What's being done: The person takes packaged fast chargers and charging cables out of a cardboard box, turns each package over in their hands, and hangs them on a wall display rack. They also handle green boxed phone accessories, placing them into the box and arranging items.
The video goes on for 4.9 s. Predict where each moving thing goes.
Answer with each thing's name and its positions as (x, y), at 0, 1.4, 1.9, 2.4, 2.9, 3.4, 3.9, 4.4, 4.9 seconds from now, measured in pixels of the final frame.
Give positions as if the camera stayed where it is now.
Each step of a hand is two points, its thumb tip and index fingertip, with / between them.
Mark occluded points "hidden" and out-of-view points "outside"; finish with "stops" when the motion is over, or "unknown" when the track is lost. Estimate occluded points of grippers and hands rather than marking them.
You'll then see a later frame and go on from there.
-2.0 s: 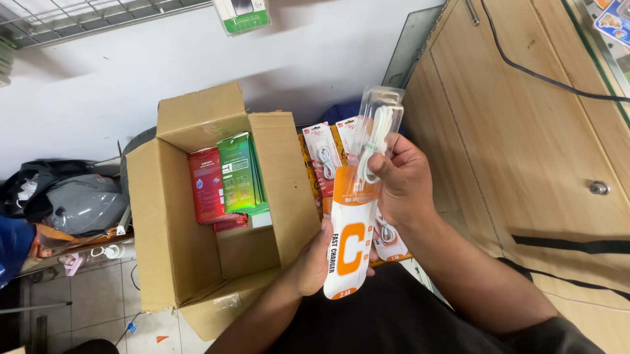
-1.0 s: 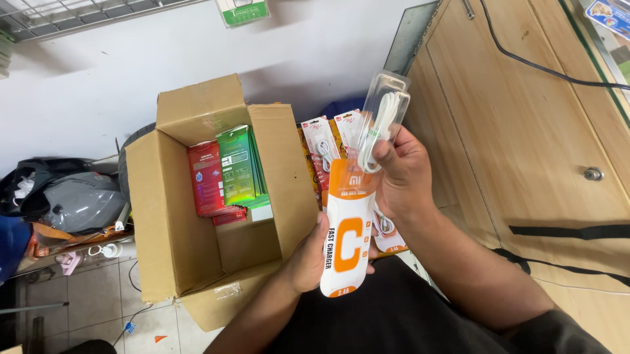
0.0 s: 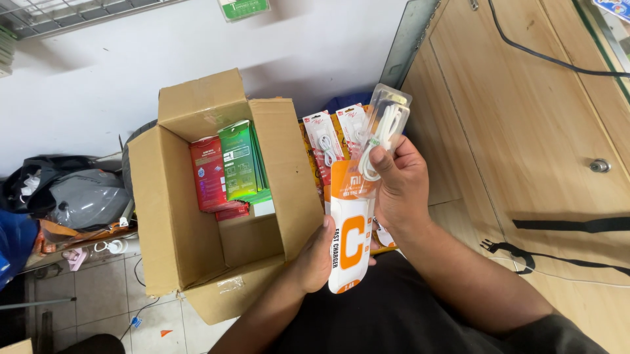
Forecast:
orange and white Mi cable package: (356, 203) (362, 218) (354, 224) (368, 227) (388, 222) (326, 239) (202, 271) (104, 230) (20, 112)
left hand: (323, 216)/(367, 216) (323, 219)/(382, 220) (315, 207)/(370, 203) (332, 216)/(380, 204) (398, 255)/(386, 221) (328, 278)/(306, 242) (160, 327)/(120, 289) (49, 297)/outside outside
right hand: (381, 151)/(373, 141) (367, 154)/(366, 125) (354, 205)/(354, 175) (370, 239)/(373, 198) (401, 243)/(431, 184) (330, 268)/(345, 218) (203, 304)/(199, 280) (80, 279)/(67, 249) outside

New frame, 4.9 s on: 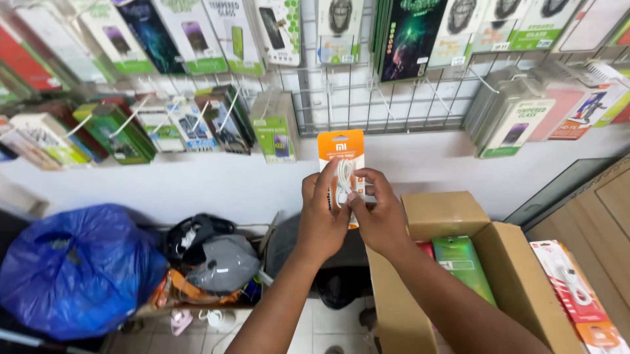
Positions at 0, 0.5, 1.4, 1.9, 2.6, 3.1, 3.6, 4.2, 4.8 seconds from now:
orange and white Mi cable package: (343, 177) (331, 138) (326, 110) stops
orange and white Mi cable package: (602, 340) (602, 340) (602, 340) (602, 340) (602, 340) (596, 352) outside outside outside
left hand: (348, 201)/(333, 159) (330, 152)/(319, 119) (350, 190)/(337, 158) outside outside outside outside outside outside
right hand: (352, 197)/(358, 174) (332, 153)/(339, 134) (352, 190)/(341, 167) outside outside outside outside outside outside

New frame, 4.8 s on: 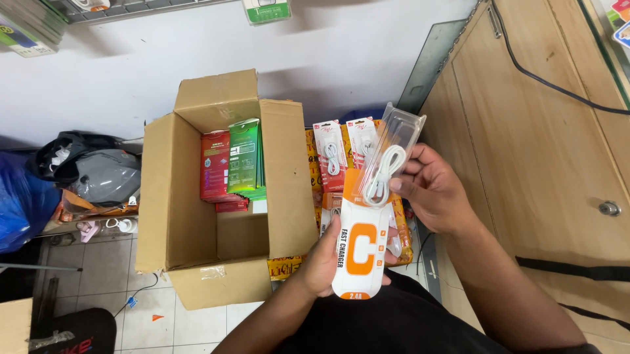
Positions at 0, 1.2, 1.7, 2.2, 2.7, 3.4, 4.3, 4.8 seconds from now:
orange and white Mi cable package: (364, 224) (376, 230) (375, 236) (380, 232) (318, 246) (158, 274) (45, 137) (46, 60)
left hand: (331, 214)/(384, 218) (346, 216)/(397, 224) (350, 208)/(399, 218) (387, 241)/(394, 217) (307, 270)/(309, 233) (99, 308)/(110, 269) outside outside
right hand: (394, 181)/(395, 154) (407, 199)/(431, 124) (388, 253)/(390, 186) (387, 268)/(414, 196) (314, 284)/(329, 226) (118, 312)/(129, 264) outside outside

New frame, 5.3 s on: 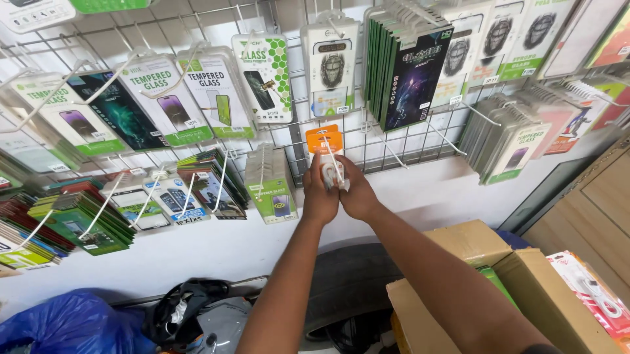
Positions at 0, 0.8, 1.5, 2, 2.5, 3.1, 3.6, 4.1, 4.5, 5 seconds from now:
left hand: (335, 184)/(315, 152) outside outside outside outside outside outside outside outside outside
right hand: (339, 188)/(339, 156) outside outside outside outside outside outside outside outside outside

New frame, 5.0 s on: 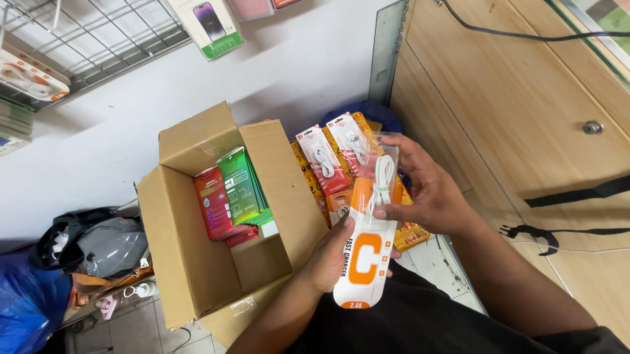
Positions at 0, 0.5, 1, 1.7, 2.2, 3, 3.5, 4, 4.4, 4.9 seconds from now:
orange and white Mi cable package: (368, 234) (361, 238) (332, 242) (171, 312) (87, 307) outside (25, 99) (27, 87) stops
left hand: (346, 217)/(383, 212) (328, 206)/(377, 203) (338, 247)/(335, 212) (172, 315)/(179, 288) (73, 321)/(83, 289) outside (11, 117)/outside (54, 171)/(18, 147) (155, 243)/(139, 214) (279, 290)/(276, 261)
right hand: (376, 215)/(385, 139) (363, 280)/(361, 205) (341, 281)/(343, 215) (174, 345)/(175, 287) (86, 341)/(75, 285) outside (6, 120)/outside (64, 175)/(35, 147) (154, 256)/(134, 224) (291, 284)/(286, 260)

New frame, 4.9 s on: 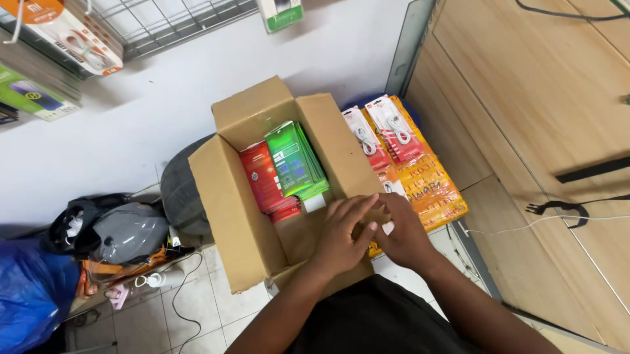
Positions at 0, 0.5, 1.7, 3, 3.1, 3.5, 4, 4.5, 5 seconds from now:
orange and white Mi cable package: (392, 189) (395, 191) (387, 166) (386, 159) (388, 159) (387, 159) (385, 159) (389, 159) (390, 163)
left hand: (373, 226)/(372, 197) (396, 233)/(392, 213) (388, 183)/(373, 153) (381, 181)/(384, 154) (383, 181)/(388, 155) (382, 179)/(388, 157) (377, 174)/(385, 157) (380, 175)/(391, 157) (375, 172)/(394, 167)
right hand: (373, 227)/(371, 203) (390, 219)/(412, 185) (400, 185)/(400, 160) (399, 128)/(396, 112) (401, 124)/(398, 108) (401, 130)/(397, 116) (399, 138)/(393, 121) (402, 137)/(409, 74) (401, 153)/(397, 100)

